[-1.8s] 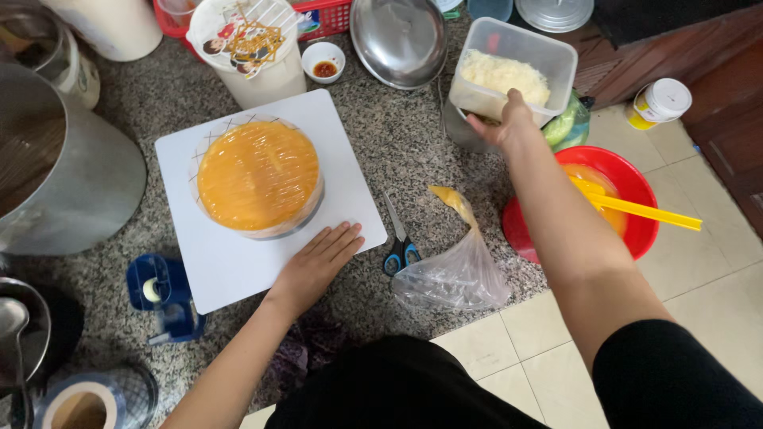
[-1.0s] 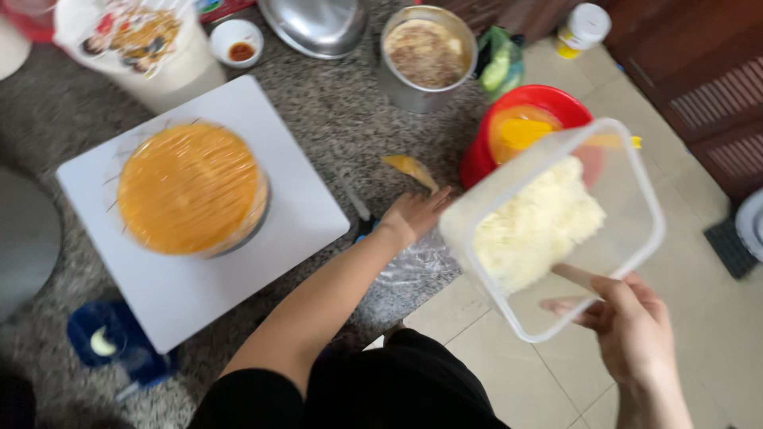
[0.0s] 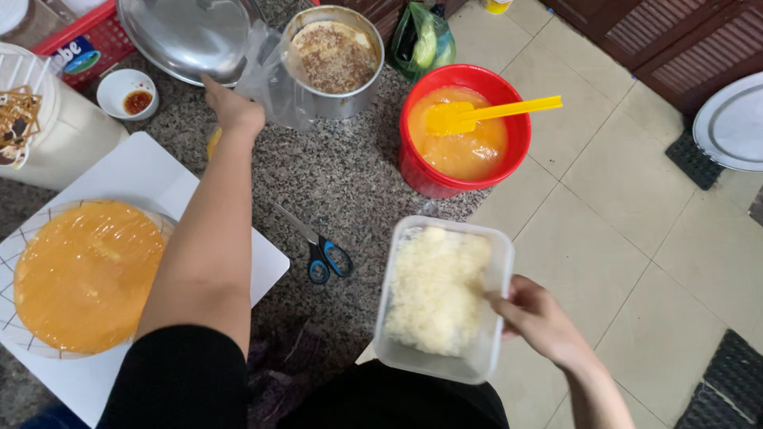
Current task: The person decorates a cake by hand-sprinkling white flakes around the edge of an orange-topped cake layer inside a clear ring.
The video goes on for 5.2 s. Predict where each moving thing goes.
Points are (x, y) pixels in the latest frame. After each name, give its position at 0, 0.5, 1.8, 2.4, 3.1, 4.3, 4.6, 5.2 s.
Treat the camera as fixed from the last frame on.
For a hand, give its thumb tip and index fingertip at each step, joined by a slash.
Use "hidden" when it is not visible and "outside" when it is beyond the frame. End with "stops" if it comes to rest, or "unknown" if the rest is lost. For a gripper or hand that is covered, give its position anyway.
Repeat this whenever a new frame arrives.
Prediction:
clear plastic tub of white flakes: (444, 298) (407, 241) (392, 227) stops
plastic piping bag with orange sauce: (262, 83) (189, 167) stops
orange-topped cake on white square board: (95, 279) (95, 279) (156, 307) (141, 319) stops
left hand: (253, 100)/(197, 73) (334, 275)/(328, 252) (300, 368)/(304, 362) outside/(240, 409) outside outside/(114, 423) (139, 422)/(127, 413) (142, 418)/(125, 414)
right hand: (495, 300)/(491, 302) (437, 214)/(436, 191) (383, 253)/(388, 242) (377, 260)/(383, 242) (137, 420)/(125, 394) (156, 390)/(140, 377) (157, 381)/(140, 367) (163, 387)/(160, 370)

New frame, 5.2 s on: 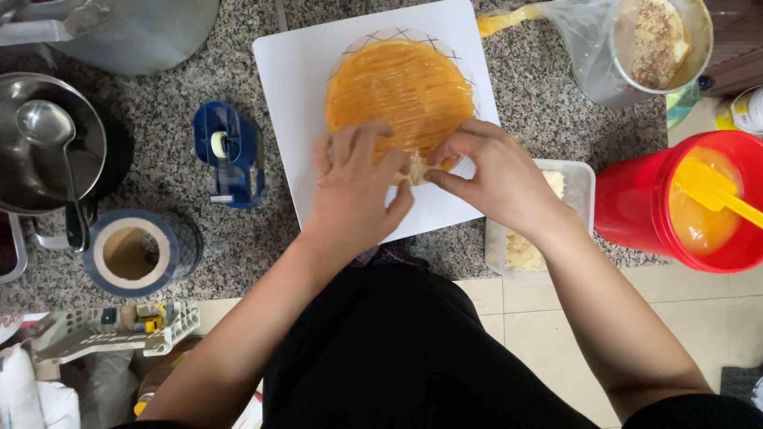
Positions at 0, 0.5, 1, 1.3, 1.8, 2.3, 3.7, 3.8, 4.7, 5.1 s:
orange-topped cake on white square board: (399, 108) (399, 108) (399, 108) (399, 108) (421, 113) (444, 124) (462, 133) stops
left hand: (405, 187)/(401, 173) (397, 181)/(388, 183) (403, 189)/(412, 176) (447, 245)/(464, 232) (473, 255)/(498, 227) (475, 264)/(502, 244) (471, 260)/(497, 245) stops
right hand: (434, 179)/(440, 165) (429, 178)/(430, 164) (477, 162)/(458, 151) (556, 183)/(557, 179) (569, 251)/(574, 243) (552, 230)/(563, 226) (576, 232)/(583, 225) (565, 236)/(581, 224) (566, 236)/(569, 239) (552, 240)/(561, 236)

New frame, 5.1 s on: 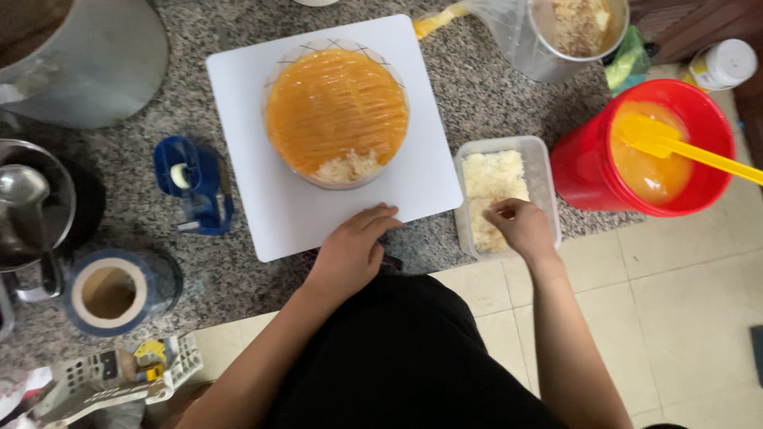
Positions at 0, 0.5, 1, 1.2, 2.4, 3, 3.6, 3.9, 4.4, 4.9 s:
orange-topped cake on white square board: (336, 118) (336, 118) (336, 118) (336, 118) (334, 128) (333, 137) (326, 129) stops
left hand: (375, 244)/(396, 223) (375, 244)/(395, 225) (373, 245)/(395, 227) (372, 247)/(394, 228) (338, 250)/(357, 236) (252, 217)/(268, 203) (253, 219)/(269, 204) (255, 219)/(272, 204) (257, 216)/(272, 202) (259, 214)/(274, 203)
right hand: (484, 214)/(496, 209) (486, 212)/(498, 205) (483, 220)/(498, 209) (490, 210)/(505, 201) (485, 221)/(499, 212) (482, 219)/(501, 205) (490, 204)/(507, 200) (495, 189)/(501, 195) (503, 184)/(503, 189) (501, 192)/(507, 198)

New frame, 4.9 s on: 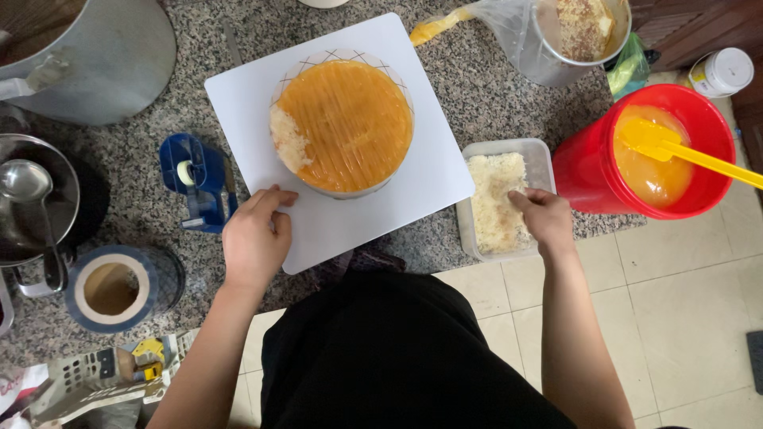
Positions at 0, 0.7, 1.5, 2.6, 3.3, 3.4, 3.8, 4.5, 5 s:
left hand: (275, 213)/(290, 202) (277, 214)/(291, 201) (283, 227)/(294, 209) (299, 178)/(295, 172) (312, 183)/(309, 170) (319, 191)/(316, 174) (316, 186)/(313, 176) (294, 180)/(296, 166) (256, 159)/(261, 143)
right hand: (511, 195)/(517, 201) (513, 194)/(516, 199) (501, 137)/(504, 132) (344, 179)/(345, 170) (347, 181)/(352, 171) (344, 181)/(350, 171) (351, 186)/(357, 170) (349, 181)/(352, 171) (291, 163)/(301, 145)

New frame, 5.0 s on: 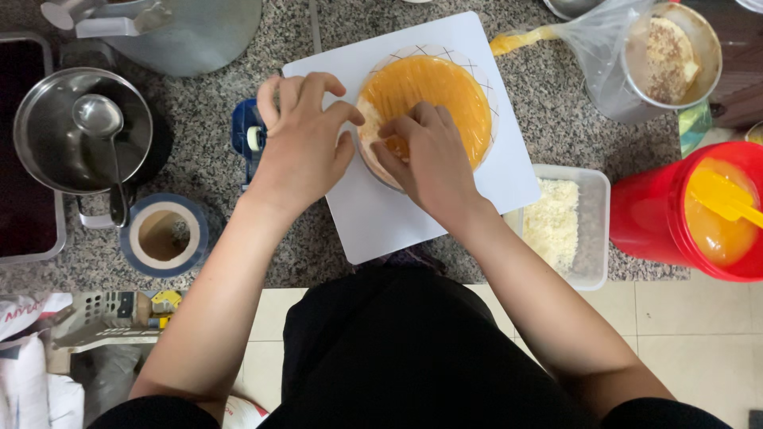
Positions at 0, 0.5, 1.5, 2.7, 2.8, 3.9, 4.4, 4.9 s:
left hand: (346, 138)/(355, 123) (373, 140)/(367, 132) (401, 165)/(399, 160) (416, 153)/(414, 151) (411, 153)/(411, 150) (387, 155)/(383, 150) (378, 139)/(373, 138) (384, 132)/(383, 126)
right hand: (377, 149)/(389, 134) (385, 137)/(392, 132) (415, 167)/(427, 163) (426, 176)/(439, 155) (419, 161)/(432, 154) (407, 153)/(415, 144) (430, 165)/(436, 154) (451, 167)/(452, 153)

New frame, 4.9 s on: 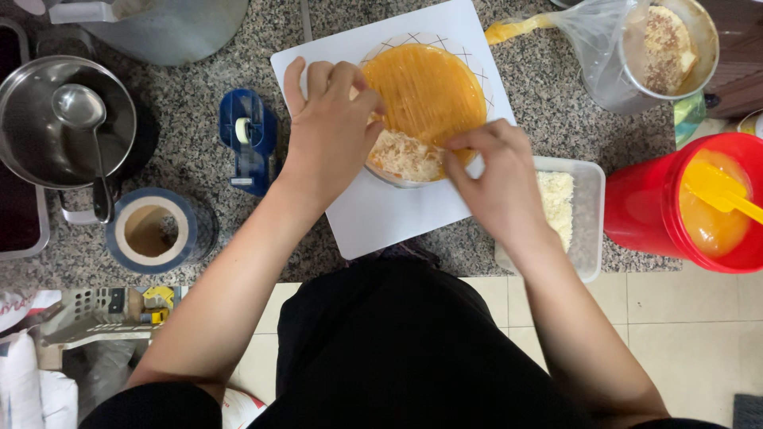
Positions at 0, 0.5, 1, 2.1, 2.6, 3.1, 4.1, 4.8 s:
orange-topped cake on white square board: (418, 112) (418, 112) (418, 112) (418, 112) (400, 101) (403, 104) (400, 111) (395, 102)
left hand: (378, 123)/(377, 117) (346, 129)/(349, 117) (346, 116)/(347, 104) (340, 150)/(326, 116) (340, 181)/(334, 168) (345, 186)/(346, 172) (316, 162)/(314, 144) (397, 164)/(388, 161)
right hand: (449, 159)/(450, 145) (461, 158)/(455, 143) (367, 119)/(376, 103) (517, 120)/(512, 101) (556, 221)/(560, 213) (532, 213)/(538, 207) (537, 179)/(548, 165) (429, 151)/(429, 140)

